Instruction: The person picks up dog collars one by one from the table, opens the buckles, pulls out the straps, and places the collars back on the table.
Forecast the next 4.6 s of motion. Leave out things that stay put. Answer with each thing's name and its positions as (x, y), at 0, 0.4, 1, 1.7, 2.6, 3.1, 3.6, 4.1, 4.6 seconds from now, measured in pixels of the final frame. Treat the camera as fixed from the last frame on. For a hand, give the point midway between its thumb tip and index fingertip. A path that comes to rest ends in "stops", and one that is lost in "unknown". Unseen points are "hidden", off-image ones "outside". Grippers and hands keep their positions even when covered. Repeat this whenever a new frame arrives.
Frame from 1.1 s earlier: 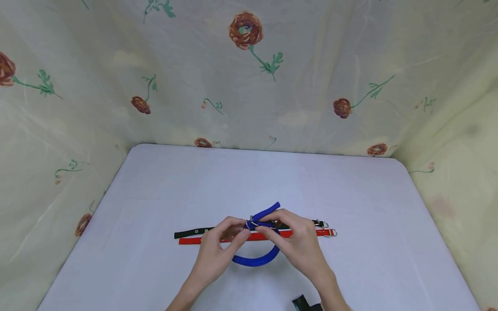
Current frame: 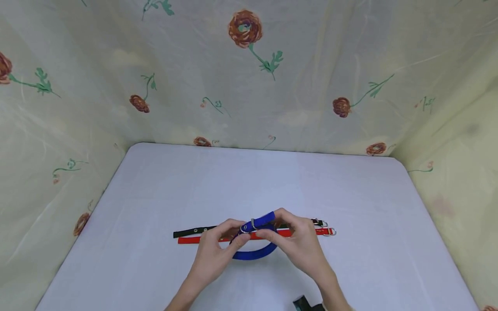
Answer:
blue dog collar: (254, 255) (254, 248) (260, 248) (256, 252) (260, 255) (256, 224) (250, 203) (252, 210) (250, 213)
left hand: (261, 225) (257, 224) (253, 223) (261, 224) (231, 211) (193, 197) (188, 201) (203, 205) (203, 211)
right hand: (269, 223) (274, 219) (281, 214) (271, 221) (294, 203) (318, 189) (330, 185) (324, 193) (316, 204)

